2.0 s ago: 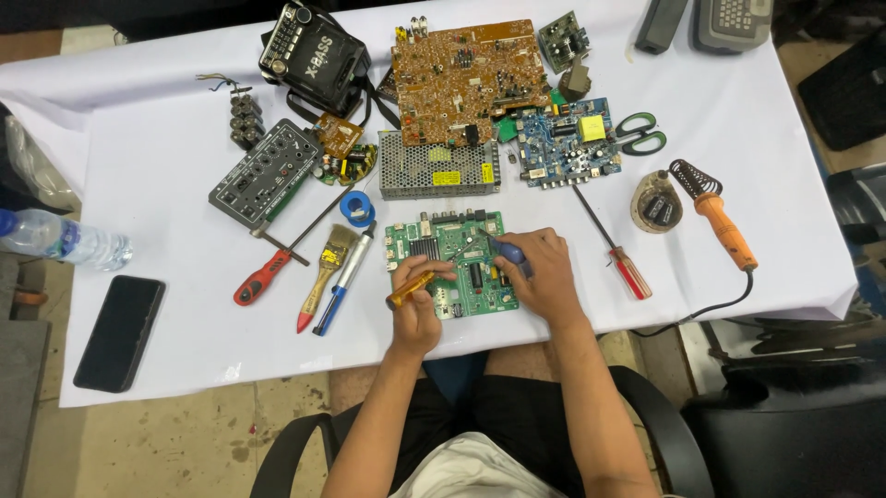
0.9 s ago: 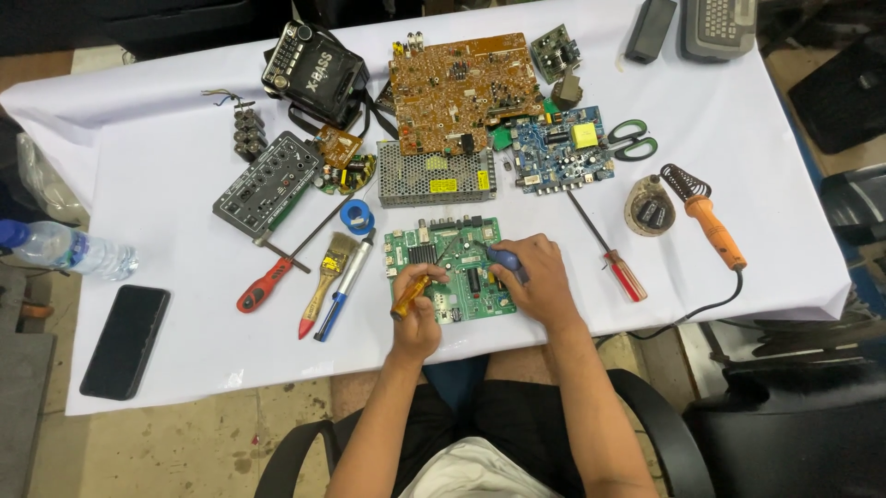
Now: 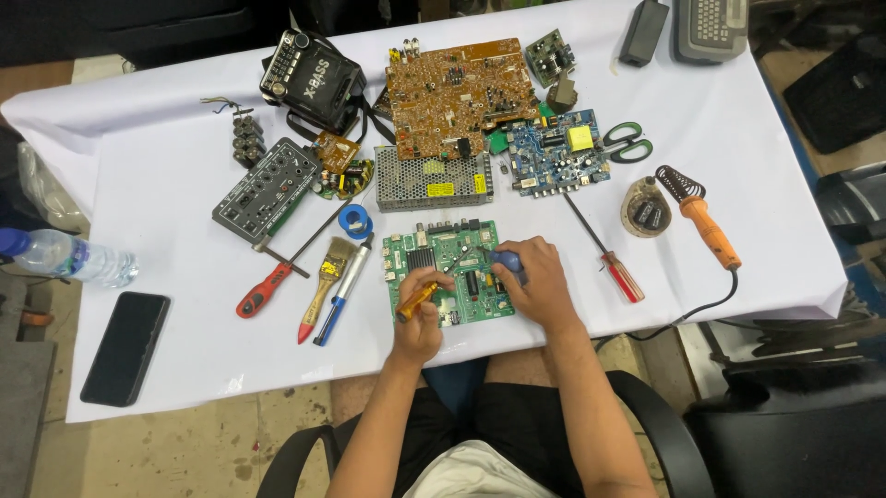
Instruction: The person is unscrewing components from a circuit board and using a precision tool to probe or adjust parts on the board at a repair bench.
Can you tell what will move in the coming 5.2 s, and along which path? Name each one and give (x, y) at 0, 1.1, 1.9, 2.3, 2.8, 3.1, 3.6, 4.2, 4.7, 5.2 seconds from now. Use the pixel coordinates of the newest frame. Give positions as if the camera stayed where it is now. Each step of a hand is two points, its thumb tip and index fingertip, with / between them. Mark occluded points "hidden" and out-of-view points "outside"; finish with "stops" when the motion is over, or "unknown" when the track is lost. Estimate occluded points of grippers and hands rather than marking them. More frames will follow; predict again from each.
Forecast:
amber-handled screwdriver: (426, 292) (432, 294) (430, 291) (430, 291) (430, 291) (431, 293) (428, 294) (425, 291) (412, 299) (405, 295)
left hand: (425, 302)/(432, 269) (432, 305)/(439, 269) (428, 302)/(434, 265) (427, 301)/(433, 264) (428, 302)/(434, 264) (430, 305)/(437, 267) (426, 305)/(433, 265) (421, 304)/(428, 266) (406, 316)/(412, 278) (402, 309)/(404, 274)

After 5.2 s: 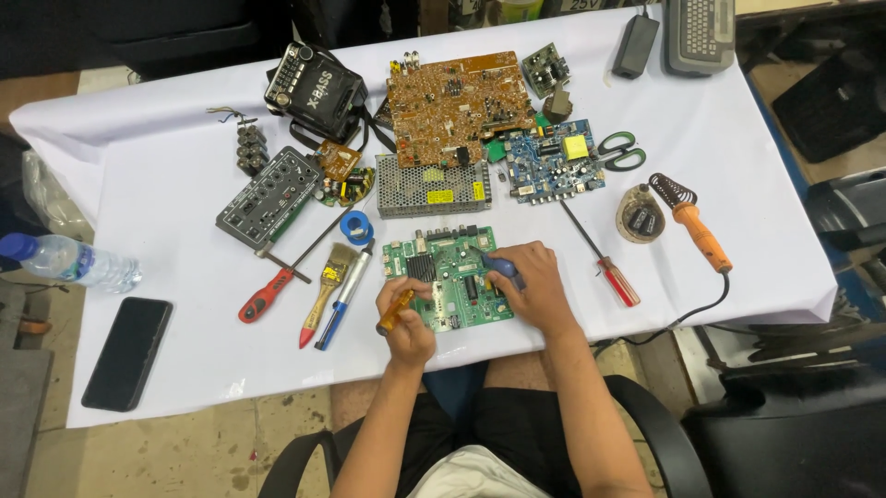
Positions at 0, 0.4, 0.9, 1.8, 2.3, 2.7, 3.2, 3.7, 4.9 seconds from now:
left hand: (402, 313)/(405, 279) (403, 308)/(408, 273) (409, 306)/(413, 272) (416, 301)/(419, 265) (415, 301)/(416, 263) (413, 302)/(414, 263) (415, 300)/(412, 259) (393, 310)/(385, 270) (399, 305)/(391, 266)

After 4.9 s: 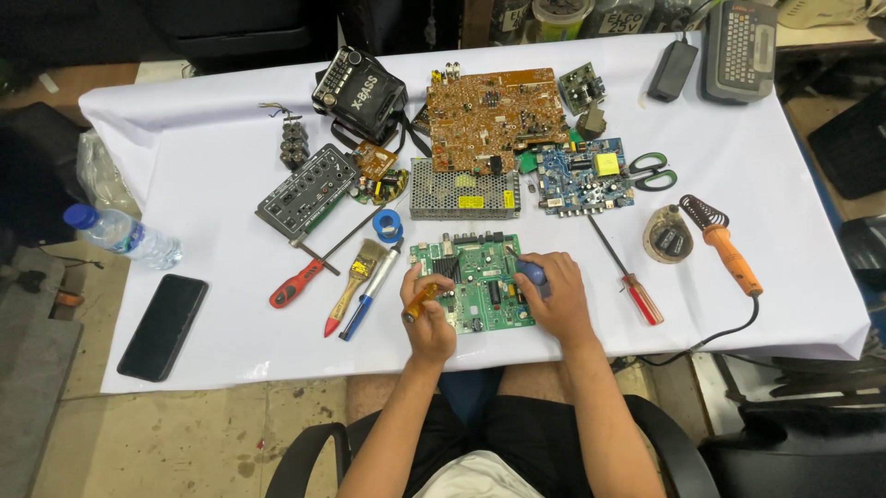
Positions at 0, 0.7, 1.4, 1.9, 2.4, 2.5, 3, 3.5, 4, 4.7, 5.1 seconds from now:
amber-handled screwdriver: (428, 292) (427, 294) (429, 296) (424, 298) (427, 297) (428, 295) (433, 293) (424, 293) (414, 297) (383, 289) (386, 286)
blue-handled screwdriver: (527, 270) (527, 270) (527, 272) (527, 276) (509, 234) (509, 238) (500, 243) (495, 245) (495, 245) (474, 256) (461, 260)
left hand: (425, 304)/(419, 266) (423, 305)/(419, 267) (427, 305)/(421, 267) (424, 307)/(418, 270) (424, 307)/(421, 269) (426, 307)/(421, 268) (432, 304)/(425, 266) (421, 305)/(412, 266) (412, 309)/(401, 271) (375, 295)/(363, 266) (384, 296)/(371, 263)
right hand: (513, 273)/(520, 260) (514, 274)/(519, 261) (512, 277)/(517, 263) (511, 279)/(521, 266) (492, 230)/(498, 227) (491, 235)/(497, 234) (483, 243)/(492, 242) (482, 247)/(488, 242) (482, 247)/(488, 241) (465, 265)/(467, 248) (457, 272)/(455, 249)

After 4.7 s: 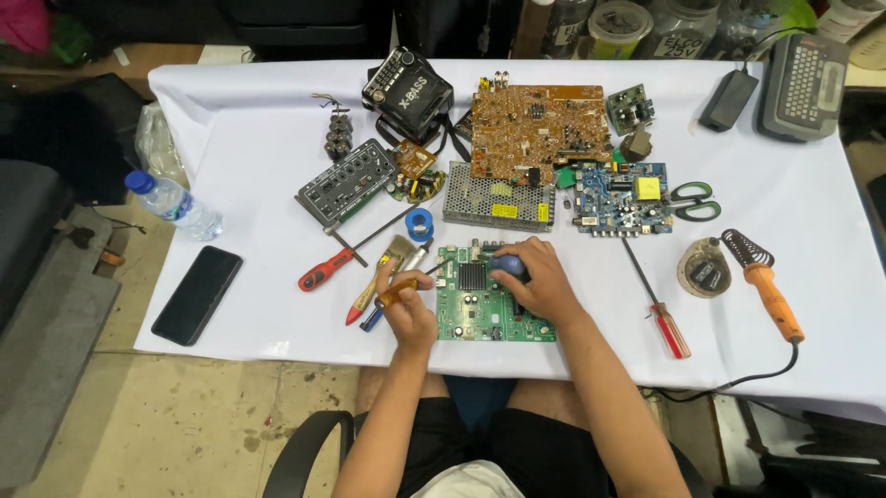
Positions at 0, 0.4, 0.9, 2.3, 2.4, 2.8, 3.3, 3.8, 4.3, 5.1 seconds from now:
amber-handled screwdriver: (410, 285) (413, 283) (416, 283) (412, 297) (409, 303) (422, 301) (410, 305) stops
blue-handled screwdriver: (504, 264) (491, 266) (486, 264) (520, 257) (524, 259) (513, 273) (502, 281) (502, 281) (504, 283) (497, 293)
left hand: (402, 290)/(393, 260) (410, 292)/(401, 259) (415, 286)/(404, 260) (399, 302)/(390, 275) (392, 311)/(385, 280) (404, 302)/(404, 271) (383, 308)/(386, 275) (385, 306)/(389, 275) stops
right hand: (493, 272)/(497, 255) (484, 278)/(486, 255) (478, 274)/(481, 254) (501, 256)/(510, 251) (506, 257)/(515, 256) (496, 275)/(507, 271) (486, 291)/(491, 283) (486, 288)/(492, 281) (486, 288)/(493, 285) (480, 302)/(484, 295)

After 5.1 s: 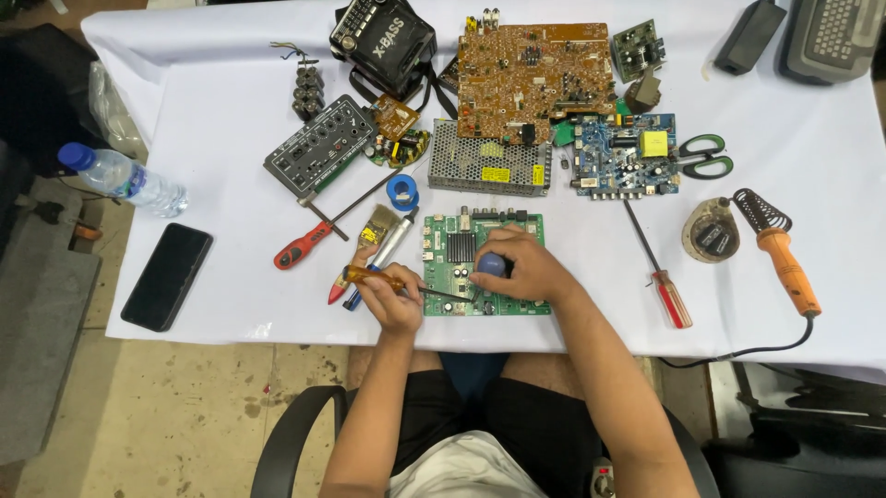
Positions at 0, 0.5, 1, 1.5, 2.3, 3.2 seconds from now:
amber-handled screwdriver: (400, 284) (392, 286) (374, 289) (372, 295) (375, 292) (405, 295)
blue-handled screwdriver: (489, 267) (491, 266) (478, 263) (464, 269) (495, 232) (608, 252)
left hand: (365, 281)/(376, 247) (357, 282)/(366, 250) (345, 294)/(335, 264) (353, 313)/(337, 275) (358, 308)/(346, 267) (417, 306)/(429, 297)
right hand: (470, 277)/(475, 270) (471, 277)/(475, 271) (468, 274)/(468, 257) (461, 286)/(459, 265) (483, 241)/(488, 223) (593, 258)/(609, 253)

